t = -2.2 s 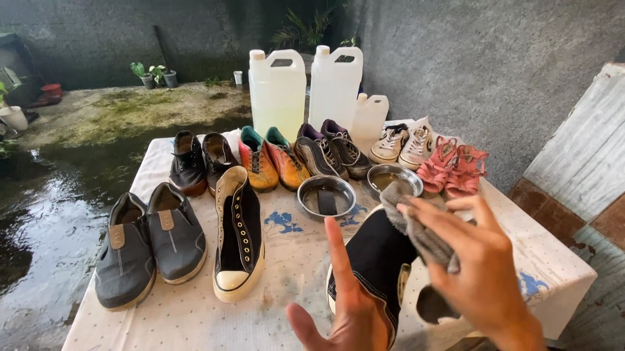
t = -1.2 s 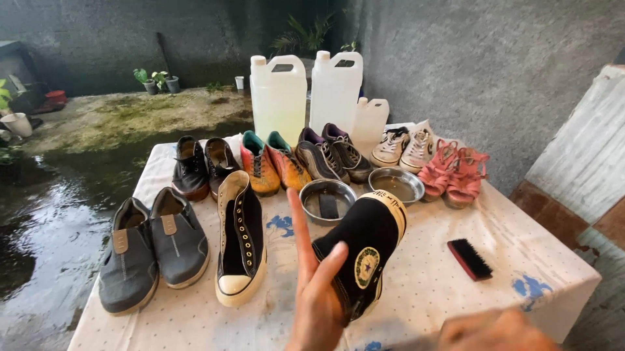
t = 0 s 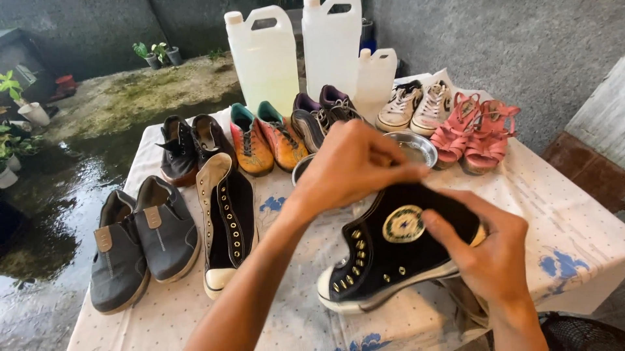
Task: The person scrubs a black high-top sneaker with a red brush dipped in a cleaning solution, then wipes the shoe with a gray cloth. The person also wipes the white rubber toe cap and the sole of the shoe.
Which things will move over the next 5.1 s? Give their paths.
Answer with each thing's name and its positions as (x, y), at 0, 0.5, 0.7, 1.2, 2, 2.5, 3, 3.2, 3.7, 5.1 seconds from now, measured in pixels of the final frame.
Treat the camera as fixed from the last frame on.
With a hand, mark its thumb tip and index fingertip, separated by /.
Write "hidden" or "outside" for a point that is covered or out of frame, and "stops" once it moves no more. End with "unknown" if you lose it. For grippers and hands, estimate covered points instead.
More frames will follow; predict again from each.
black high-top sneaker: (400, 249) (386, 244) (372, 245) (357, 242) (352, 257) (364, 266) (366, 271) (364, 272) (369, 273) (370, 272)
left hand: (427, 175)/(414, 181) (314, 267)/(340, 226) (321, 288)/(321, 223) (307, 271)/(303, 219) (305, 261)/(306, 235) (315, 277)/(307, 244) (316, 277)/(308, 243) stops
right hand: (424, 217)/(429, 197) (461, 215)/(462, 206) (436, 225)/(432, 208) (417, 244)/(407, 220) (412, 266)/(376, 241) (398, 279)/(385, 236) (357, 242)/(348, 229) (358, 229)/(345, 223) (359, 232)/(346, 232) (364, 246)/(354, 228)

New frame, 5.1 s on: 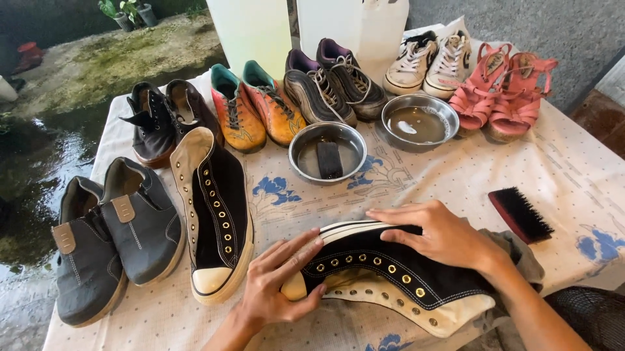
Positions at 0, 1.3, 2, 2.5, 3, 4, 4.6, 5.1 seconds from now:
black high-top sneaker: (391, 273) (385, 266) (383, 274) (395, 278) (389, 266) (376, 271) (344, 261) (344, 271)
left hand: (326, 282)/(320, 242) (325, 275)/(323, 238) (328, 277)/(326, 241) (329, 282)/(325, 242) (324, 279)/(321, 235) (342, 271)/(333, 192) (295, 243)/(302, 219) (267, 250)/(301, 226)
right hand: (382, 240)/(367, 216) (460, 315)/(424, 242) (436, 327)/(438, 255) (504, 333)/(464, 247) (461, 283)/(473, 259) (372, 194)/(351, 206) (319, 252)/(360, 181) (317, 246)/(345, 178)

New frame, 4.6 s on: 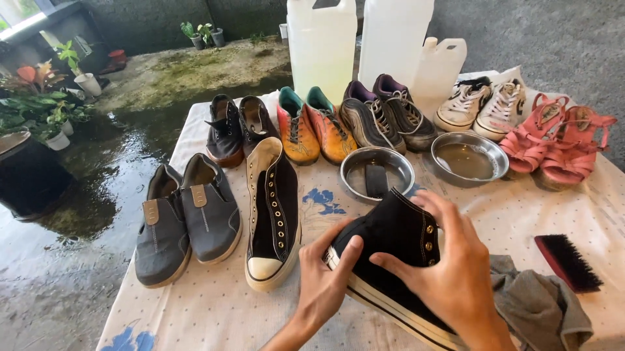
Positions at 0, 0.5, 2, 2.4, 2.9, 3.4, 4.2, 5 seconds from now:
black high-top sneaker: (398, 263) (399, 271) (387, 277) (378, 266) (383, 274) (391, 265) (383, 266) (396, 278)
left hand: (360, 239)/(361, 224) (339, 239)/(361, 228) (338, 226)/(340, 249) (336, 221)/(334, 242) (335, 222)/(346, 223) (329, 211)/(339, 216) (334, 232)/(350, 219) (338, 257)/(345, 246)
right hand: (377, 251)/(420, 197) (376, 246)/(408, 192) (372, 239)/(386, 212) (438, 241)/(400, 217) (433, 330)/(437, 279) (450, 311)/(444, 267) (431, 310)/(429, 261) (405, 324)/(414, 302)

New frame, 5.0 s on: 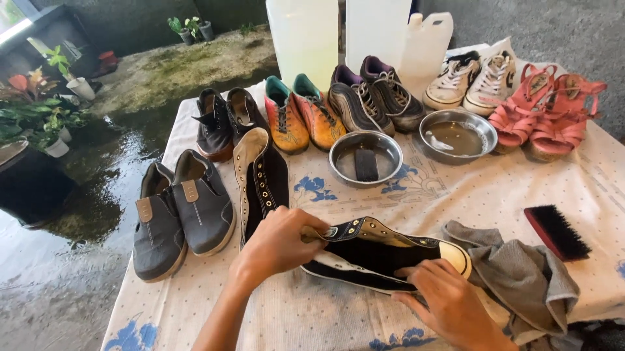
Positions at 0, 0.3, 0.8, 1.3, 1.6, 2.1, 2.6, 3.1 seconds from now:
left hand: (322, 238)/(329, 227) (329, 203)/(333, 207) (345, 262)/(340, 224) (336, 273)/(331, 257) (325, 245)/(329, 231) (326, 209)/(323, 208) (373, 226)/(379, 194) (385, 220)/(378, 203)
right hand: (393, 298)/(401, 277) (395, 297)/(404, 276) (375, 253)/(359, 240) (367, 227)/(344, 232) (385, 231)/(361, 216) (436, 248)/(421, 242) (455, 237)/(439, 244) (483, 266)/(468, 280)

